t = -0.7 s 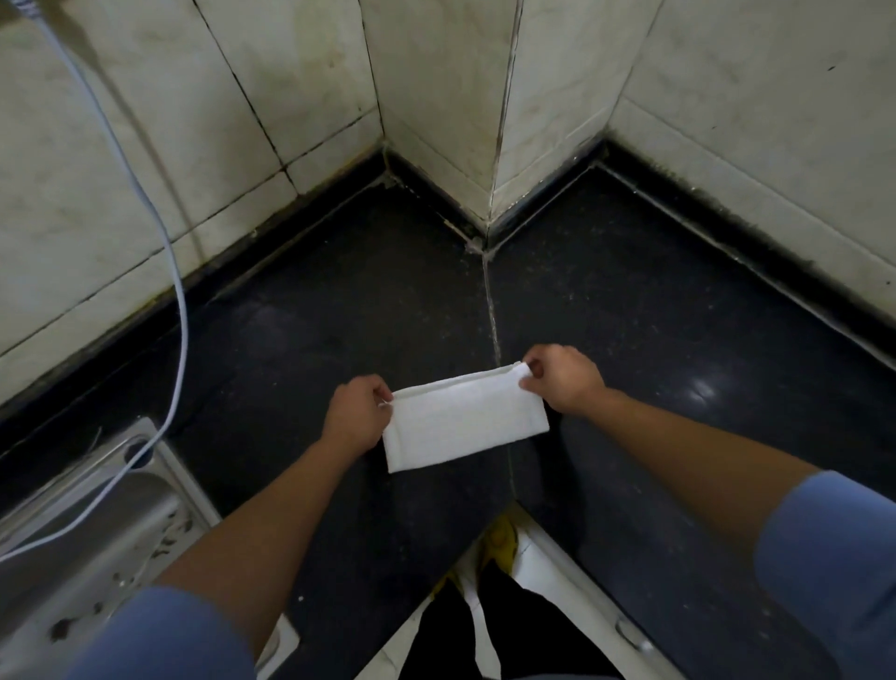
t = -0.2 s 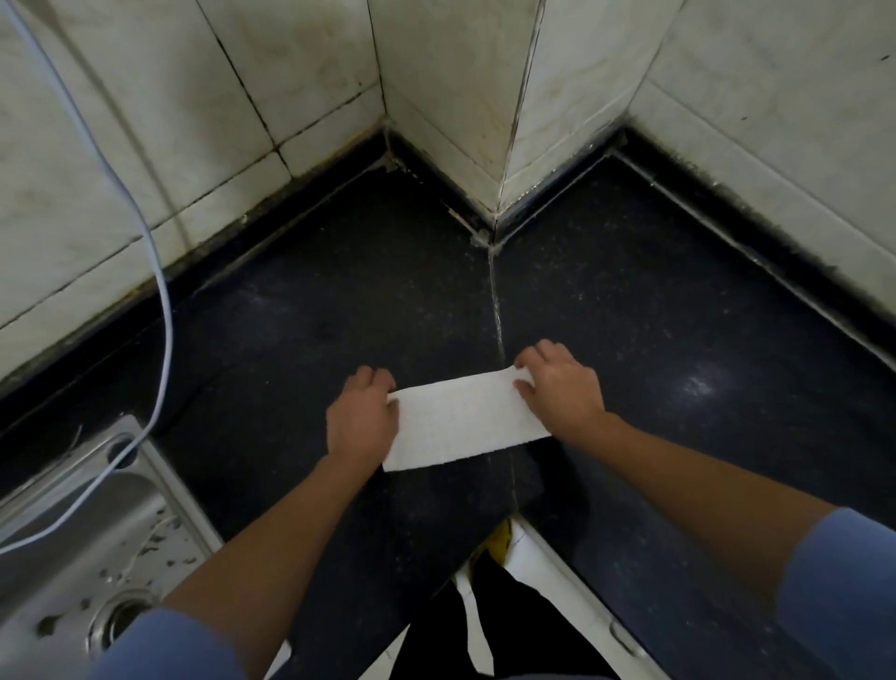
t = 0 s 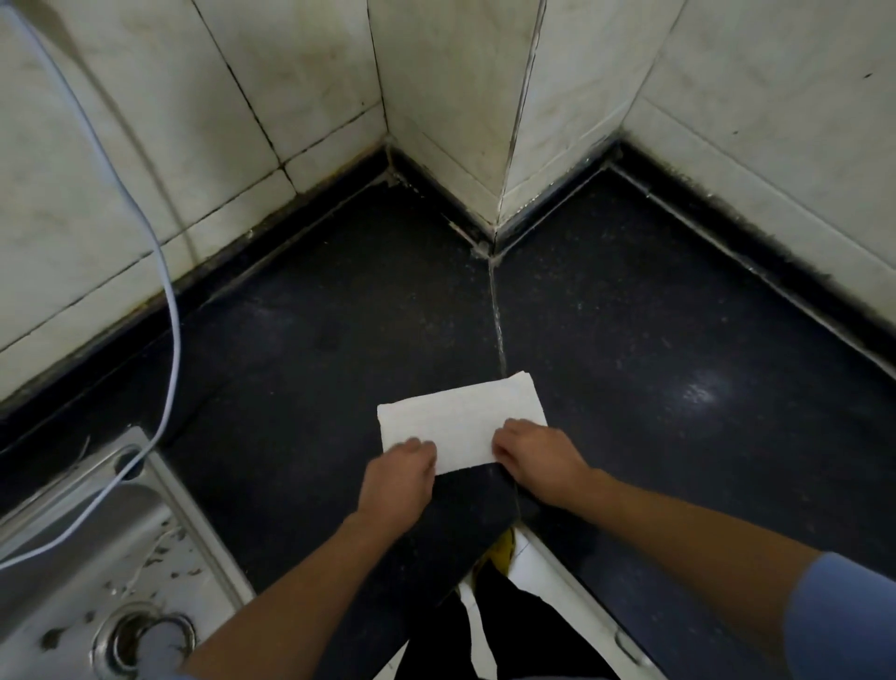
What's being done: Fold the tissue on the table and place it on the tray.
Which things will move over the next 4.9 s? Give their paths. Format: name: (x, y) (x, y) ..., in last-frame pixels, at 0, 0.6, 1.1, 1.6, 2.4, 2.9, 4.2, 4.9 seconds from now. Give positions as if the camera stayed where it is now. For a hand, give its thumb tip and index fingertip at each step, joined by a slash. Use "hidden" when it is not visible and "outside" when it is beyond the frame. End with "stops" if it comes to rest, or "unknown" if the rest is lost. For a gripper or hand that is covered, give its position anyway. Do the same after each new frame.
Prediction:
white paper tissue: (462, 423) (466, 428) (434, 434) (421, 435) (423, 435) (424, 439) outside hidden
left hand: (428, 459)/(424, 465) (402, 459)/(400, 415) (368, 463)/(363, 428) (334, 478)/(327, 451) (392, 458)/(384, 413) (319, 496)/(309, 463) outside unknown
right hand: (498, 444)/(500, 445) (524, 402)/(541, 382) (467, 408)/(469, 401) (384, 439)/(393, 432) (428, 432)/(431, 397) (416, 428)/(416, 419) outside unknown

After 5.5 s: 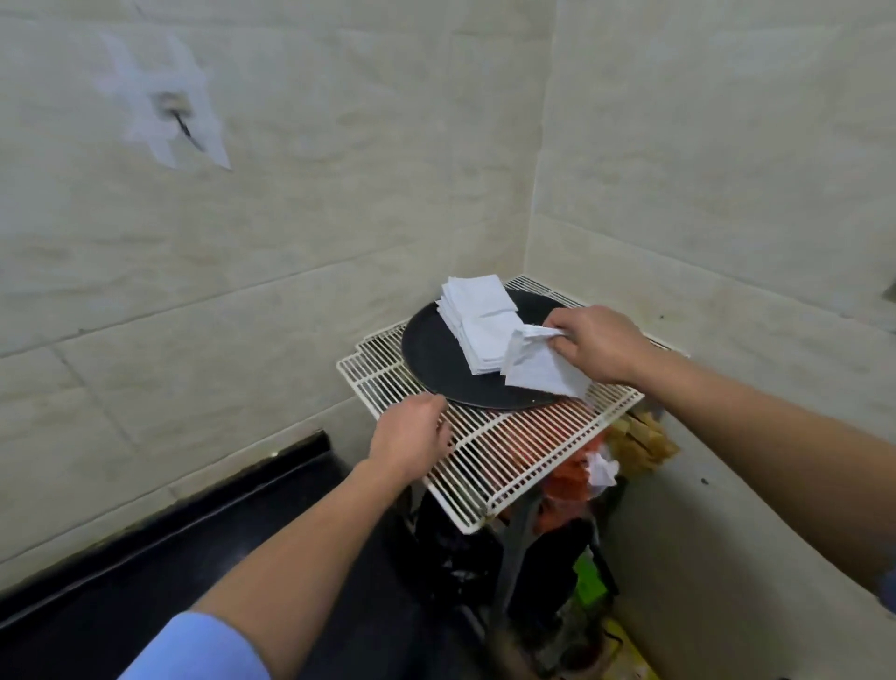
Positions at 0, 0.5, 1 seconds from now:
white paper tissue: (542, 363) (509, 330) (500, 339)
left hand: (448, 419)/(442, 417) (466, 375)/(457, 368) (453, 362)/(443, 357)
right hand: (550, 335)/(544, 335) (496, 303)/(486, 299) (488, 337)/(475, 312)

